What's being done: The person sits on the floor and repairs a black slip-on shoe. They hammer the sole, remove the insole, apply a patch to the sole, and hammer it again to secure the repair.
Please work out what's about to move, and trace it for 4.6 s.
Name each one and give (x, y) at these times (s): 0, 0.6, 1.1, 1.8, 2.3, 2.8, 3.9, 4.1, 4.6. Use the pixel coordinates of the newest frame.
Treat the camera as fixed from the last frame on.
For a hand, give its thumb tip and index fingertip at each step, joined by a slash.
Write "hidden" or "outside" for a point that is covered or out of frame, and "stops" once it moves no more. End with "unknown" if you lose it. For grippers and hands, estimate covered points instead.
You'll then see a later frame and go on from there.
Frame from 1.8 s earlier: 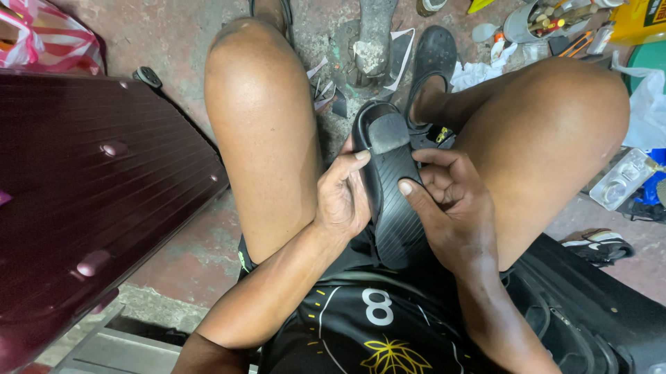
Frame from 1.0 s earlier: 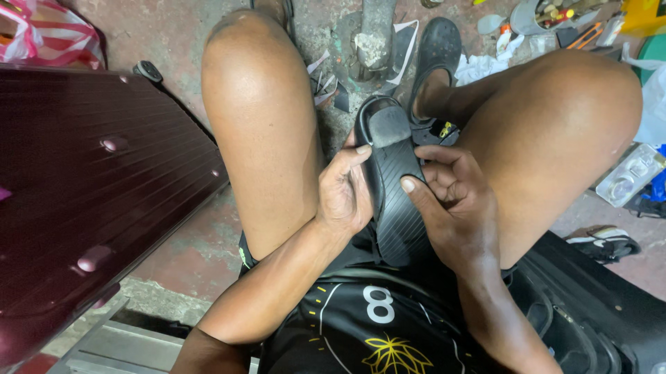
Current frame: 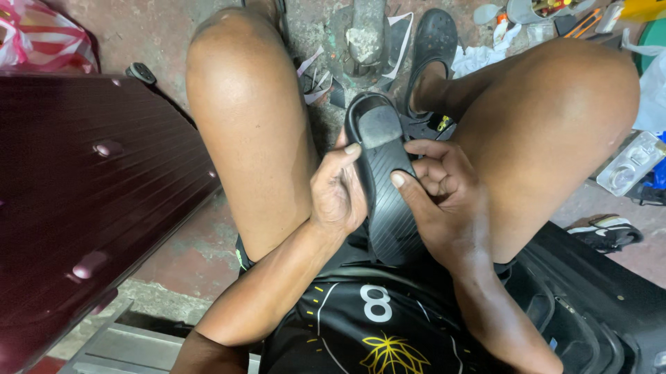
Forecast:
black heeled slip-on shoe: (386, 180) (368, 179) (373, 178) (384, 175) (378, 177) (383, 178) (378, 158) stops
left hand: (353, 146)/(371, 111) (332, 152)/(359, 137) (333, 153)/(354, 135) (345, 144)/(364, 105) (351, 150)/(352, 101) (353, 146)/(355, 102) (348, 132)/(354, 94) (347, 130)/(353, 98) (343, 121)/(353, 96)
right hand: (398, 177)/(409, 148) (384, 198)/(396, 155) (390, 191)/(399, 152) (402, 178)/(408, 143) (393, 176)/(400, 142) (399, 170)/(406, 137) (412, 215)/(425, 177) (411, 211)/(425, 173) (407, 203)/(423, 168)

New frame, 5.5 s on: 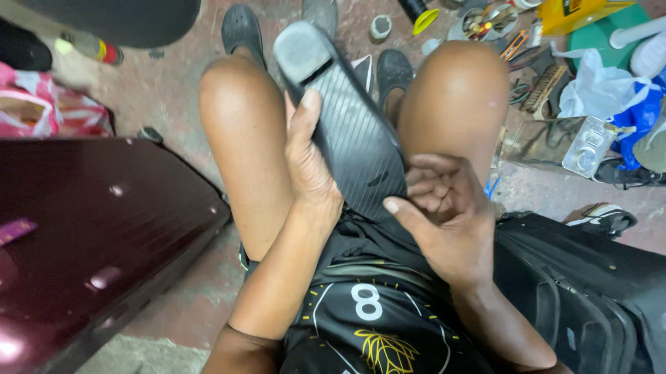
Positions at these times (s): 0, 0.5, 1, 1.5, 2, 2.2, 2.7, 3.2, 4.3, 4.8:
black heeled slip-on shoe: (347, 127) (355, 145) (360, 240) (417, 211) (404, 202) (400, 206) (400, 201) (401, 199) (358, 196) (349, 196)
left hand: (309, 100)/(306, 64) (317, 171)/(303, 114) (282, 234)/(304, 204) (385, 216)/(394, 210) (380, 208)/(378, 211) (378, 211)/(372, 214) (377, 206)/(368, 213) (377, 193)/(392, 176) (329, 189)/(348, 156) (338, 188)/(336, 134)
right hand: (391, 203)/(418, 159) (435, 188)/(449, 134) (449, 227)/(429, 185) (447, 208)/(441, 159) (428, 194)/(441, 156) (418, 195)/(431, 162) (413, 188)/(425, 158) (410, 190)/(422, 162) (393, 194)/(386, 179) (375, 191)/(366, 167)

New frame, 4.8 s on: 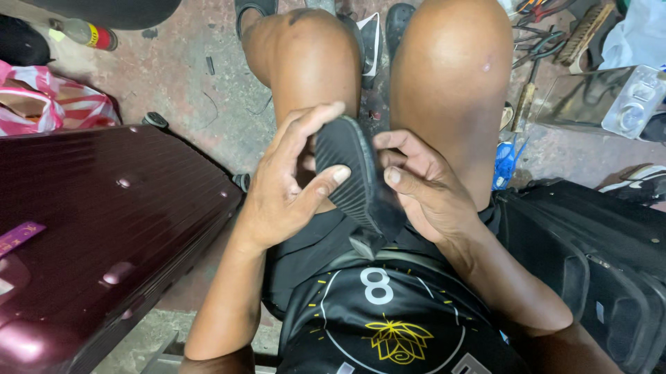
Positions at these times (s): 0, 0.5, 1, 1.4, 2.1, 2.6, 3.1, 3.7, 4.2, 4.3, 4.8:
black heeled slip-on shoe: (354, 182) (344, 183) (320, 179) (313, 184) (317, 183) (322, 195) (327, 187) (327, 198) (329, 191) (328, 189) (326, 186)
left hand: (340, 174)/(334, 111) (341, 173)/(330, 118) (313, 164)/(293, 114) (308, 167)/(284, 115) (320, 176)/(292, 133) (323, 177)/(306, 154) (320, 187)/(308, 151) (311, 157)/(329, 151) (318, 149)/(334, 150) (311, 153)/(328, 155) (323, 190)/(317, 150)
right hand: (384, 173)/(373, 145) (371, 172)/(370, 140) (350, 173)/(343, 135) (341, 176)/(335, 138) (335, 194)/(341, 142) (337, 185)/(340, 161) (348, 176)/(359, 145) (339, 186)/(342, 162) (346, 173)/(352, 153) (344, 169)/(351, 151) (342, 173)/(343, 149)

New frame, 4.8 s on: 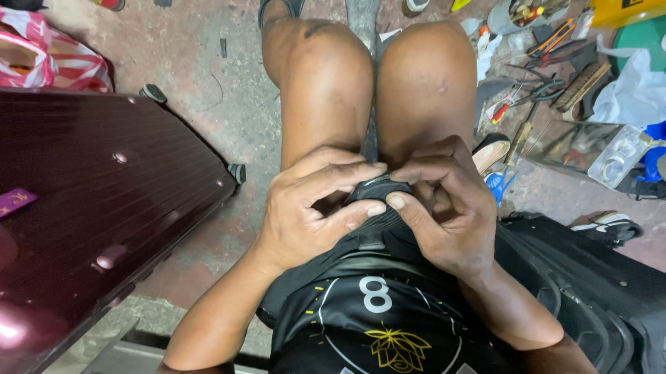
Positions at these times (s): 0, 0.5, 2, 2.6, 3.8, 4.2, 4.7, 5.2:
black heeled slip-on shoe: (377, 206) (383, 209) (375, 217) (375, 213) (375, 210) (381, 225) (381, 257) (386, 258)
left hand: (374, 210)/(375, 170) (375, 205)/(372, 183) (368, 205)/(365, 195) (367, 198)/(364, 188) (376, 218)/(354, 165) (376, 243)/(363, 196) (390, 306)/(375, 280) (365, 243)/(350, 212)
right hand: (391, 194)/(400, 173) (398, 189)/(393, 174) (386, 213)/(381, 191) (389, 202)/(384, 188) (398, 219)/(414, 177) (399, 250)/(419, 205) (407, 299)/(437, 274) (399, 288)/(429, 216)

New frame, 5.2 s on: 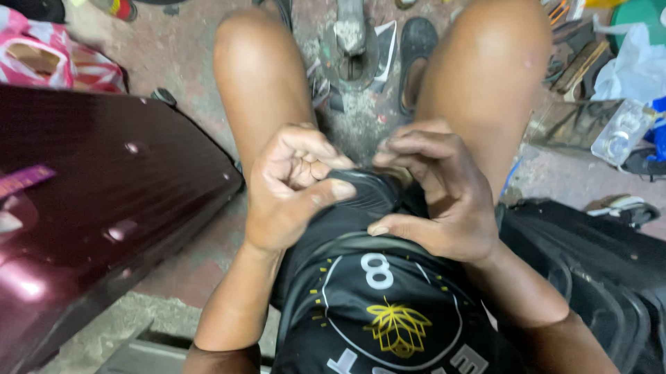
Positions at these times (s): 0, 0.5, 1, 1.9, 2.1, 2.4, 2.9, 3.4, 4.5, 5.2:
black heeled slip-on shoe: (364, 197) (352, 150) (364, 134) (376, 107) (372, 100) (355, 85) (350, 75) (328, 63) (321, 72) (358, 87)
left hand: (346, 187)/(328, 155) (331, 108)/(325, 84) (347, 129)/(349, 89) (363, 130)/(352, 73) (373, 132)/(361, 74) (363, 120)/(349, 66) (363, 131)/(348, 63) (354, 121)/(320, 56) (356, 126)/(353, 85) (363, 141)/(354, 64)
right hand: (379, 227)/(400, 151) (370, 139)/(373, 110) (400, 85)/(386, 72) (390, 102)/(412, 54) (387, 109)/(406, 54) (371, 133)/(394, 59) (395, 110)/(396, 58) (369, 181)/(402, 74) (365, 173)/(397, 67) (374, 123)/(390, 56)

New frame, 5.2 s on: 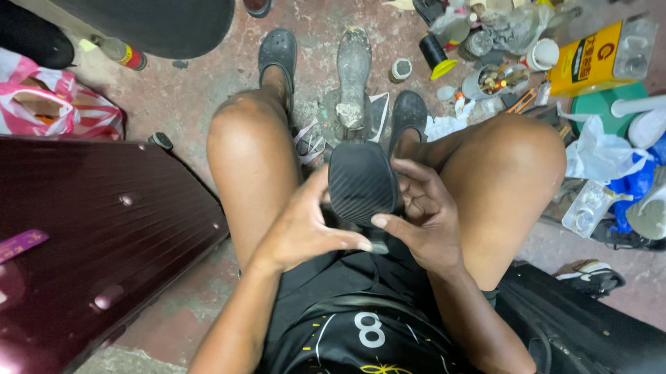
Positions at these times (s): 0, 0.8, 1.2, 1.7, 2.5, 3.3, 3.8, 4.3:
black heeled slip-on shoe: (363, 189) (365, 201) (374, 196) (376, 206) (362, 220) (388, 211) (374, 209) (384, 192)
left hand: (366, 242)/(361, 170) (357, 207)/(365, 183) (377, 247)/(369, 210) (382, 255)/(371, 231) (371, 182)/(365, 187) (384, 227)/(377, 186) (363, 211)/(357, 161) (367, 218)/(353, 160)
right hand: (375, 220)/(393, 164) (367, 219)/(381, 182) (367, 228)/(382, 194) (371, 232)/(384, 206) (382, 212)/(373, 206) (434, 179)/(405, 165) (384, 212)/(382, 160) (386, 197)/(402, 145)

